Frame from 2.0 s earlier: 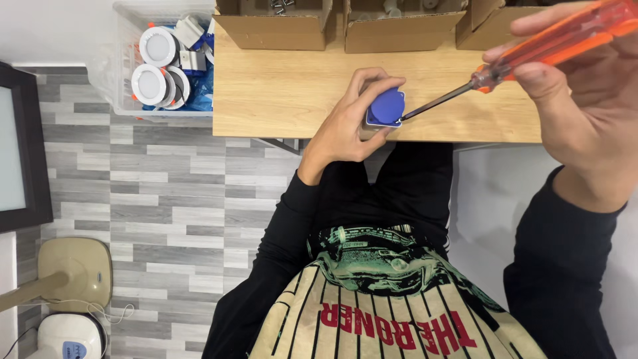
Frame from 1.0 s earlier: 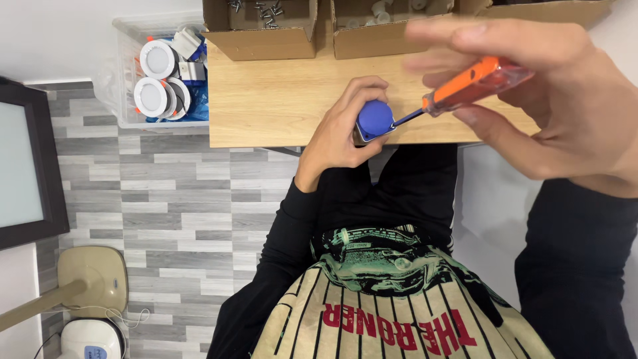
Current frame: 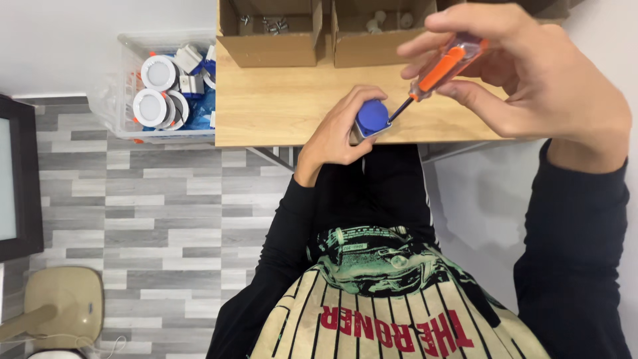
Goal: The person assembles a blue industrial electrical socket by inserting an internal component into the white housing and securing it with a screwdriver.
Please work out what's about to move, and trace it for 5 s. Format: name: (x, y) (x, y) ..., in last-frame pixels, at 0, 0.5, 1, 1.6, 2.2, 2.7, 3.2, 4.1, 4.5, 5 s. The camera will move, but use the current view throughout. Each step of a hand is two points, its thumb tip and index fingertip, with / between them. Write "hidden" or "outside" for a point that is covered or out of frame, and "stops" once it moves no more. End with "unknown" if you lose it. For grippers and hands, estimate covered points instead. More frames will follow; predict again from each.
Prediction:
blue and white industrial socket: (372, 119) (373, 118) (380, 105) (380, 97) stops
orange-handled screwdriver: (439, 72) (454, 60) (469, 37) (448, 9) outside (502, 22) (449, 13) (454, 18) (498, 18) (461, 25)
small silver screw: (389, 122) (395, 116) (412, 71) (399, 38) hidden hidden hidden hidden hidden hidden
left hand: (375, 137)/(384, 99) (383, 135)/(387, 96) (390, 125)/(390, 85) (395, 115)/(382, 77) (404, 111)/(388, 72) (402, 110)/(385, 71) (397, 108)/(385, 72) (404, 110)/(387, 69) stops
right hand: (444, 90)/(435, 24) (412, 72)/(450, 13) (471, 56)/(451, 12) (420, 45)/outside (431, 9)/outside (500, 33)/outside (413, 22)/outside (430, 27)/outside (472, 43)/outside (446, 52)/outside

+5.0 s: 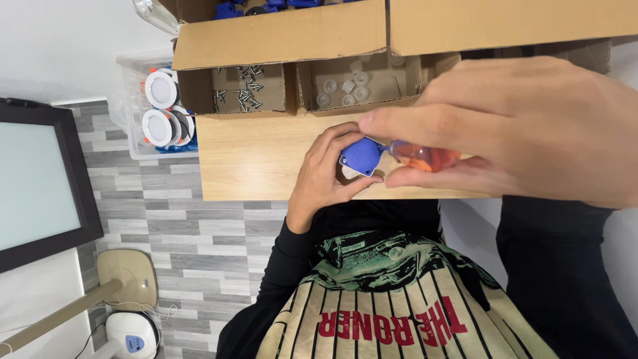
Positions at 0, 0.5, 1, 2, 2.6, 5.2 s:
orange-handled screwdriver: (418, 155) (427, 160) (408, 161) (474, 75) (264, 85) hidden
left hand: (382, 180)/(362, 134) (383, 180)/(362, 133) (386, 180)/(362, 133) (390, 185)/(361, 138) (383, 187)/(358, 139) (352, 48)/(383, 42)
right hand: (402, 180)/(373, 125) (487, 131)/(374, 151) (413, 151)/(369, 136) (475, 92)/(477, 40) (281, 99)/(267, 82) unknown

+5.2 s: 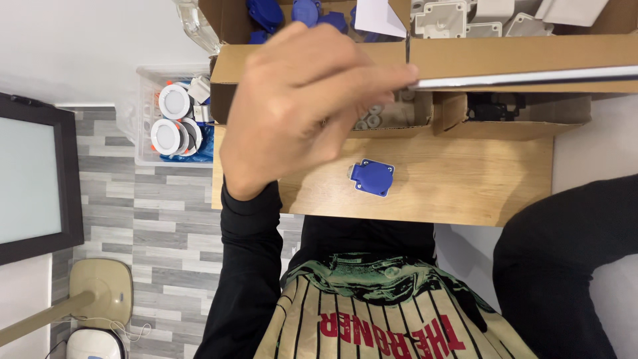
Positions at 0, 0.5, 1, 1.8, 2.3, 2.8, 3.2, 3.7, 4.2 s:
blue and white industrial socket: (373, 177) (373, 177) (380, 168) (400, 163) stops
orange-handled screwdriver: hidden hidden (546, 145) (488, 102) (481, 98) (494, 108) (482, 109) (488, 137) (469, 123)
small silver screw: (411, 86) (425, 146) (430, 168) (423, 141) (418, 139) (415, 147) (417, 142) (417, 143) (424, 139)
left hand: (382, 77)/(410, 74) (371, 186)/(399, 137) (361, 172)/(398, 153) (403, 205)/(427, 144) (397, 200)/(420, 151) stops

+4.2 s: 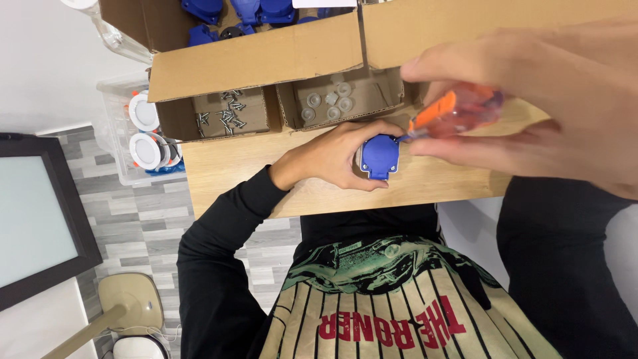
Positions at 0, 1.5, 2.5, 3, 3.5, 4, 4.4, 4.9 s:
orange-handled screwdriver: (447, 114) (435, 121) (467, 151) (440, 138) (486, 166) (441, 143) (475, 169) (453, 158)
right hand: (423, 148)/(405, 70) (440, 137)/(386, 99) (424, 126)/(368, 95) (405, 148)/(402, 116) (469, 171)/(392, 125) (423, 157)/(385, 111) (484, 142)/(405, 144) (456, 155)/(410, 142)

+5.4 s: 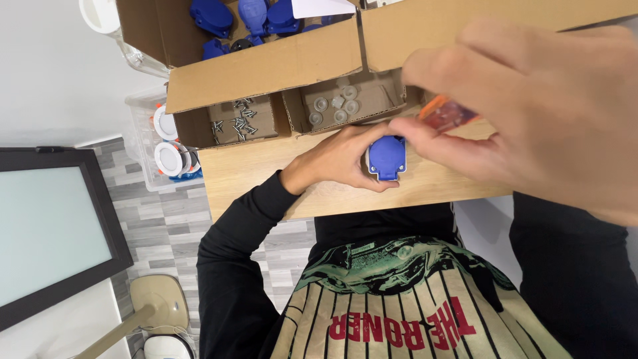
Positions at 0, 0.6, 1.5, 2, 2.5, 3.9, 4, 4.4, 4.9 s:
blue and white industrial socket: (386, 159) (388, 157) (392, 163) (401, 163) (100, 227) (361, 114) (367, 119) (386, 112) (406, 76)
orange-handled screwdriver: (444, 114) (478, 119) hidden hidden (614, 97) (478, 100) (487, 98) (529, 72) (562, 115)
left hand: (393, 186)/(405, 136) (396, 189)/(405, 137) (403, 189)/(408, 141) (402, 206)/(394, 143) unknown
right hand: (392, 120)/(424, 75) (488, 140)/(455, 91) unknown

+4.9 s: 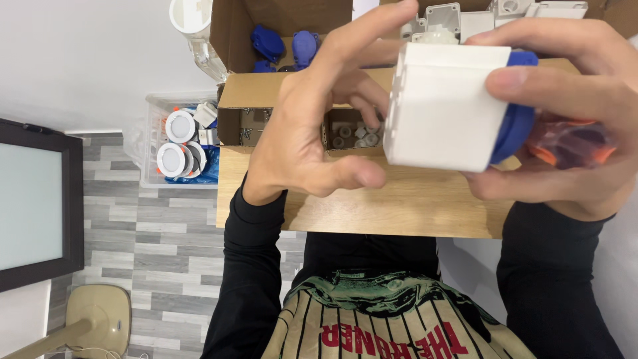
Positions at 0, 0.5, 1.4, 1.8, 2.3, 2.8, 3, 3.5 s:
blue and white industrial socket: (458, 106) (449, 92) (464, 100) (457, 90) (459, 106) (464, 86) (451, 82) (438, 65)
orange-handled screwdriver: (568, 145) (577, 130) (567, 138) (567, 118) (561, 112) (563, 125) (549, 128) (569, 117)
left hand: (380, 183)/(396, 14) (415, 144)/(399, 39) (412, 207)/(402, 27) (407, 150)/(418, 81) (401, 126)/(441, 149) (370, 137)/(380, 81) (399, 138)/(387, 12) (405, 114)/(385, 26)
right hand: (454, 151)/(499, 81) (497, 171)/(544, 31) (451, 161)/(525, 46) (523, 176)/(542, 8) (484, 160)/(494, 32) (455, 116)/(517, 41) (443, 124)/(497, 66) (460, 111)/(537, 32)

